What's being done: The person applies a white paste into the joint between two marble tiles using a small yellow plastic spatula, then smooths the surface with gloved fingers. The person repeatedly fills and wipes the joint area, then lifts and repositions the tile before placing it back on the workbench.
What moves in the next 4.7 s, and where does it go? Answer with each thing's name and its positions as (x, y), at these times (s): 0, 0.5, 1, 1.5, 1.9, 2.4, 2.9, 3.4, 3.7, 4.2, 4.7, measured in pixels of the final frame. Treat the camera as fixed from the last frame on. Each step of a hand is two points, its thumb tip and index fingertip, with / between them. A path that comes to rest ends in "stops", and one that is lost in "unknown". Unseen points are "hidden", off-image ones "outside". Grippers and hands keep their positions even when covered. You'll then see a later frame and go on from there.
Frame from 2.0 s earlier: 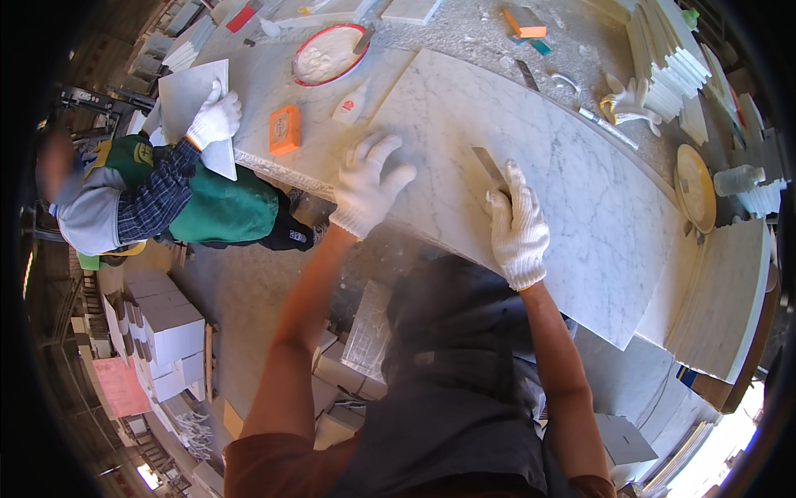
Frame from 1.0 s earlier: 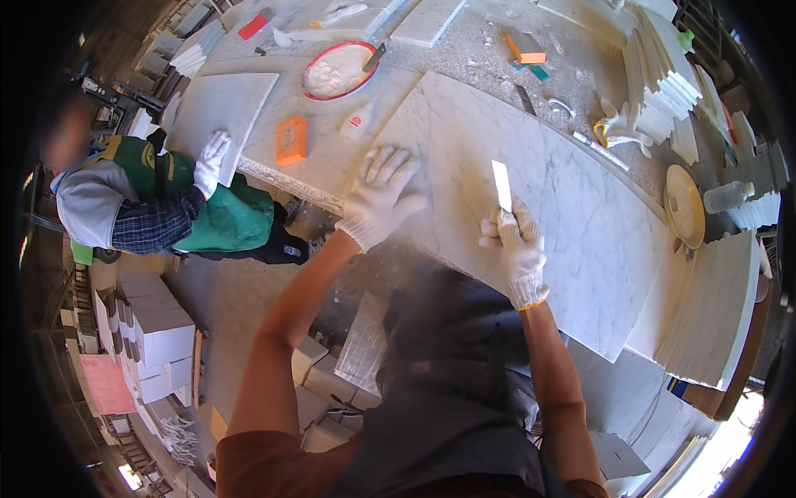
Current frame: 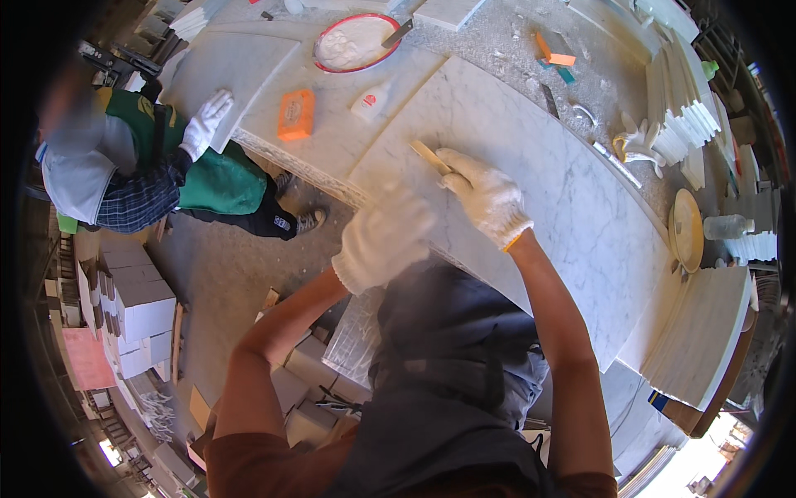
flat metal scraper blade: (430, 157) (411, 158) (405, 159) (398, 200) (397, 180) (406, 158) (404, 168) (407, 162) (404, 178) (439, 127) (409, 164)
left hand: (424, 248)/(430, 217) (391, 203)/(375, 175) (385, 207)/(369, 177) stops
right hand: (450, 176)/(445, 153) (433, 177)/(422, 155) (434, 178)/(419, 155) (425, 203)/(403, 185) (432, 186)/(412, 173) (432, 177)/(415, 163) (427, 177)/(417, 160) (433, 175)/(414, 157) (432, 190)/(411, 176) (459, 140)/(451, 119) (432, 176)/(421, 168)

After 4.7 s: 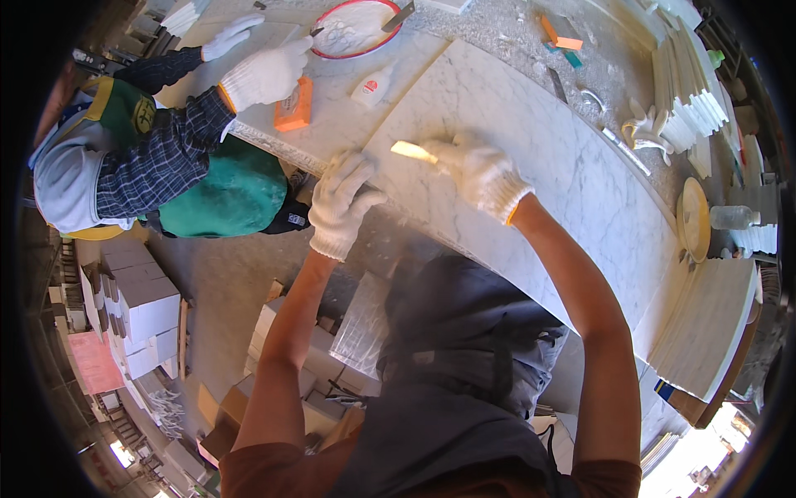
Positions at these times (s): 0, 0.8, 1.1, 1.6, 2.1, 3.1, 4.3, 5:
flat metal scraper blade: (414, 152) (410, 143) (402, 160) (400, 160) (400, 174) (408, 154) (459, 180) (472, 190)
left hand: (384, 198)/(371, 166) (362, 184)/(361, 161) (357, 183)/(363, 162) (356, 183)/(362, 161) (355, 183)/(359, 160) (357, 181)/(361, 159) (363, 193)/(360, 169) (490, 221)/(493, 218)
right hand: (438, 164)/(427, 156) (419, 136)/(420, 143) (410, 164)/(415, 162) (420, 177)/(410, 161) (430, 178)/(406, 165) (438, 156)/(431, 153) (478, 219)/(471, 190) (571, 259)/(571, 232)

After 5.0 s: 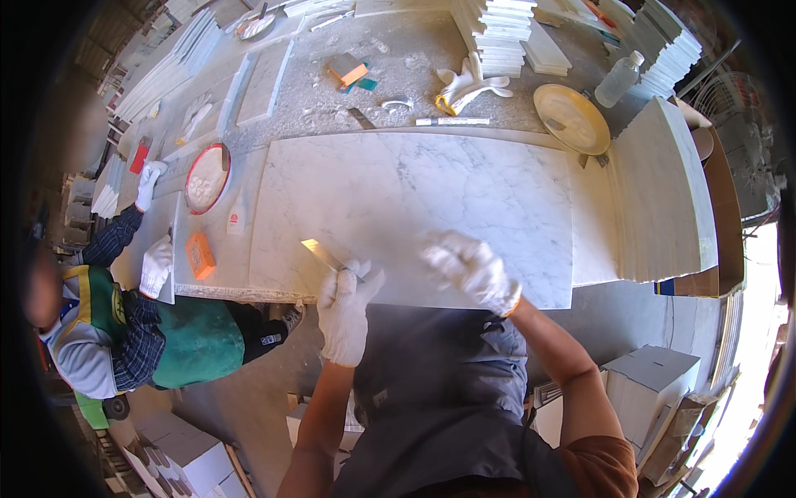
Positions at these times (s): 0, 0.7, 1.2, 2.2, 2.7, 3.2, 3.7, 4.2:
flat metal scraper blade: (322, 255) (381, 260) (386, 261) (387, 256) (391, 253) (391, 255) (390, 253) (398, 270)
flat metal scraper blade: (556, 124) (555, 117) (475, 164) (365, 276) (371, 278) (384, 265) (384, 264) (405, 258)
left hand: (347, 270)/(357, 264) (377, 287)/(382, 284) (386, 286)/(386, 280) (385, 282)/(390, 279) (388, 284)/(392, 284) (385, 284)/(387, 282) (385, 283)/(386, 282) (387, 291)/(383, 282)
right hand: (429, 257)/(418, 234) (555, 119)/(558, 110) (511, 154)/(518, 139) (397, 279)/(385, 261) (400, 277)/(384, 263) (411, 276)/(398, 257) (409, 279)/(396, 258) (425, 278)/(414, 258)

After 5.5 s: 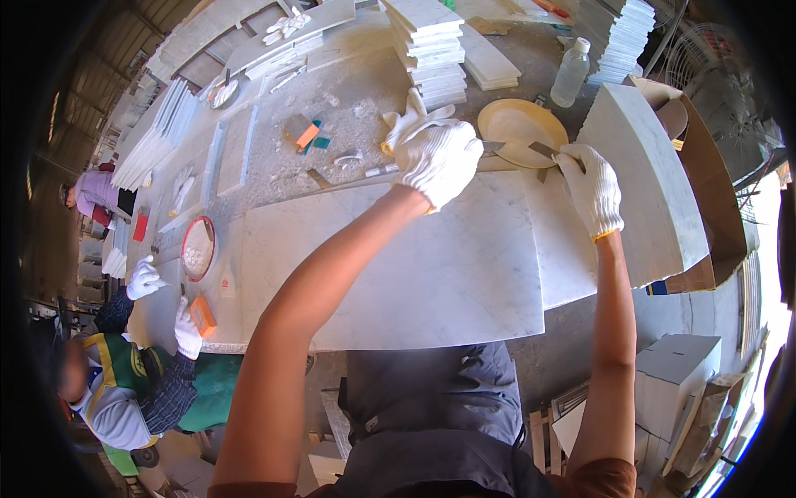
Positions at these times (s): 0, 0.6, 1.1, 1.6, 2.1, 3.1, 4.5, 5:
small curved white brush: (348, 157) (348, 157) (336, 144) (354, 345) (338, 283) (269, 319) (281, 273) (281, 319)
left hand: (473, 149)/(464, 152) (419, 130)/(412, 121) (333, 154)/(328, 148) (351, 345)/(360, 348) (293, 322)/(273, 294) (265, 336)/(253, 324) stops
right hand: (563, 159)/(562, 156) (566, 161)/(577, 137) (475, 277)/(470, 266) (386, 327)/(354, 332) (358, 289)/(351, 278) (276, 323)/(264, 321) (278, 263)/(272, 261) (281, 305)/(271, 313)

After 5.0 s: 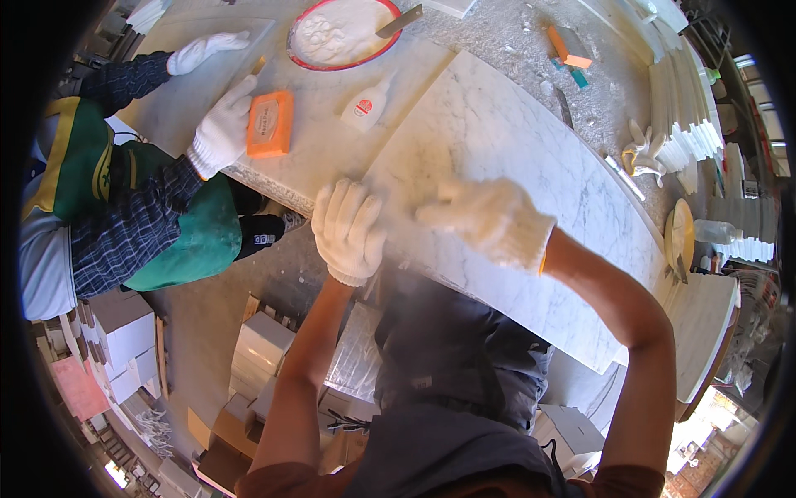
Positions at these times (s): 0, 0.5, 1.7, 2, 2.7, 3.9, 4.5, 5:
large white marble tile: (522, 209) (522, 209) (522, 209) (522, 209) (522, 209) (511, 211) (508, 218) (522, 227)
small curved white brush: (425, 215) (484, 145) (403, 247) (499, 194) (606, 83) (606, 83) (621, 74) (541, 204)
left hand: (377, 223)/(375, 198) (376, 224)/(379, 194) (378, 220)/(377, 191) (377, 225)/(377, 195) (372, 219)/(372, 192) (443, 176)/(432, 139) (457, 168)/(461, 135) (458, 163)/(457, 131)
right hand: (453, 206)/(423, 202) (509, 164)/(492, 150) (452, 255)/(418, 246) (527, 214)/(508, 193) (464, 327)/(472, 279) (611, 115)/(614, 102) (622, 78)/(622, 74) (547, 220)/(540, 208)

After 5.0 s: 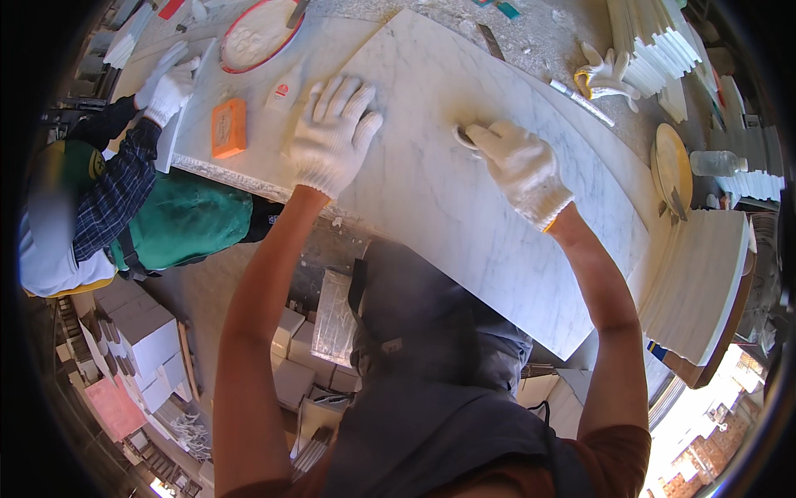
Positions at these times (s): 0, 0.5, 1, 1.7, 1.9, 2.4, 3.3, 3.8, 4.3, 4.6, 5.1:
small curved white brush: (465, 137) (445, 182) (467, 124) (451, 132) (421, 207) (456, 282) (596, 268) (570, 272) (577, 274) (562, 354) (637, 245)
left hand: (375, 115)/(368, 87) (378, 113)/(369, 87) (377, 113)/(369, 85) (375, 113)/(368, 84) (368, 110)/(354, 81) (355, 108)/(339, 79) (394, 136)/(387, 104) (395, 137)/(390, 104) (394, 135)/(387, 102) (495, 245)/(509, 209) (527, 332)/(555, 309)
right hand: (484, 155)/(473, 144) (466, 174)/(450, 165) (479, 149)/(458, 135) (472, 141)/(458, 127) (441, 212)/(409, 203) (460, 300)/(452, 291) (589, 284)/(593, 261) (580, 281)/(577, 262) (575, 296)/(570, 269) (553, 364)/(556, 352) (630, 257)/(631, 235)

